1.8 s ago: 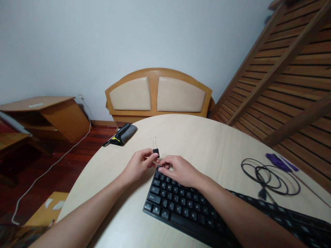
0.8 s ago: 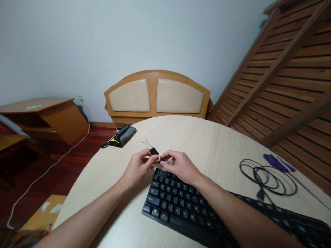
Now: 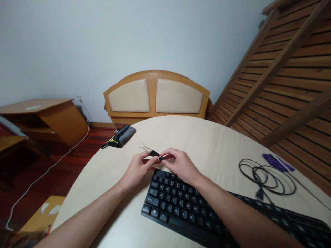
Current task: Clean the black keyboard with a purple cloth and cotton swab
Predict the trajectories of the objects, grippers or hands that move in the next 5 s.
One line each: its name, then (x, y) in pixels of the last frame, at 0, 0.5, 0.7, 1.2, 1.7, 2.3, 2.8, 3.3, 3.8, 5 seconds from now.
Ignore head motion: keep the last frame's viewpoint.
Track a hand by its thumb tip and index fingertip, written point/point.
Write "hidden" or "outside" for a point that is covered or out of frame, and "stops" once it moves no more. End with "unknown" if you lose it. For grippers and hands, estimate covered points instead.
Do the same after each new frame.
black wire keycap puller: (154, 154) (154, 156) (153, 154) (164, 141) (170, 138) (168, 140) (168, 139) (170, 139) (166, 144) (175, 142)
small black keycap: (161, 158) (160, 160) (158, 162) (155, 154) (152, 136) (151, 131) stops
left hand: (161, 156)/(160, 159) (162, 161)/(160, 161) (161, 160)/(160, 159) (154, 155)/(156, 154) (155, 135)/(153, 135) (153, 131)/(151, 130) (153, 131)/(151, 129) (163, 134)/(166, 135) (168, 146)/(166, 149) (169, 180)/(169, 162)
right hand: (163, 161)/(159, 157) (158, 163)/(160, 159) (158, 162)/(159, 159) (167, 146)/(169, 147) (172, 145)/(170, 144) (170, 146)/(169, 145) (170, 146)/(168, 146) (171, 145)/(169, 145) (166, 153)/(164, 154) (171, 140)/(173, 141)

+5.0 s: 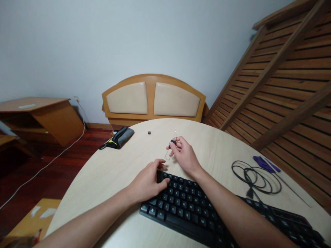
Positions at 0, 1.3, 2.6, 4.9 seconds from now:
black wire keycap puller: (173, 143) (183, 168) (186, 202) (186, 202)
left hand: (167, 180)/(167, 163) (170, 186)/(169, 183) (183, 189)/(183, 194) (183, 189)/(182, 194)
right hand: (169, 142)/(171, 143) (179, 165)/(180, 165) (251, 170)/(257, 162) unknown

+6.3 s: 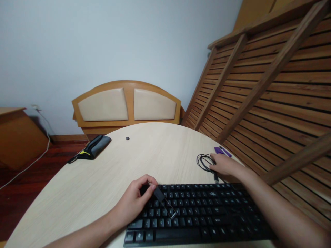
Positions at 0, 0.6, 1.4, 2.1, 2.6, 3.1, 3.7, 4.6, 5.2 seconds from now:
black wire keycap puller: (159, 194) (159, 195) (159, 195) (152, 179) (149, 166) (157, 163) (154, 163) (151, 170) (149, 177)
left hand: (156, 184)/(157, 189) (156, 184)/(157, 188) (156, 184)/(157, 189) (147, 173)/(147, 166) (144, 172)/(140, 158) (154, 233)/(152, 180) (146, 184)/(147, 175) (146, 184)/(146, 180) (145, 183)/(147, 181)
right hand: (210, 166)/(208, 159) (207, 159)/(208, 160) (208, 159)/(208, 153) (180, 166)/(177, 162) (146, 170)/(153, 174) (149, 165)/(154, 169) (149, 166)/(149, 169) (146, 174)/(143, 176) (146, 180)/(143, 183)

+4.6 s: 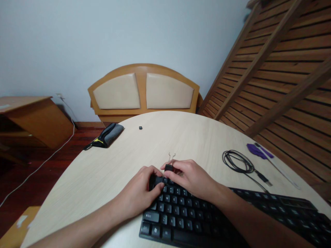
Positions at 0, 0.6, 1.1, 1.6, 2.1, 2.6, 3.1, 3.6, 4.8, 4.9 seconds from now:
black wire keycap puller: (169, 169) (167, 175) (170, 165) (170, 165) (171, 164) (173, 161) (174, 158) stops
small black keycap: (169, 181) (169, 181) (169, 181) (169, 181) (169, 181) (167, 179) stops
left hand: (162, 183)/(162, 178) (161, 182)/(163, 179) (163, 181)/(164, 176) (163, 180)/(163, 177) (164, 179)/(164, 176) (164, 180)/(165, 175) (165, 177)/(165, 172) (164, 176)/(169, 173) stops
right hand: (164, 173)/(160, 174) (163, 179)/(159, 182) (166, 170)/(169, 178) (165, 170)/(171, 179) (166, 168)/(167, 175) (166, 164)/(166, 172) (165, 162)/(165, 168) stops

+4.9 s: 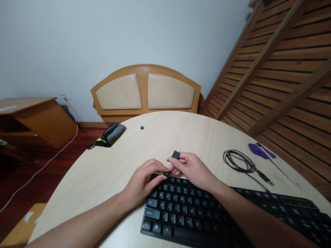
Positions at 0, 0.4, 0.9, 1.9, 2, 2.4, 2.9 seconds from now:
small black keycap: (167, 174) (158, 151) (150, 125) (145, 127) stops
left hand: (165, 176)/(170, 173) (156, 153)/(158, 150) (150, 126)/(151, 125) (145, 128)/(146, 126) (144, 128)/(146, 126) (143, 128)/(145, 126) (141, 128)/(144, 126)

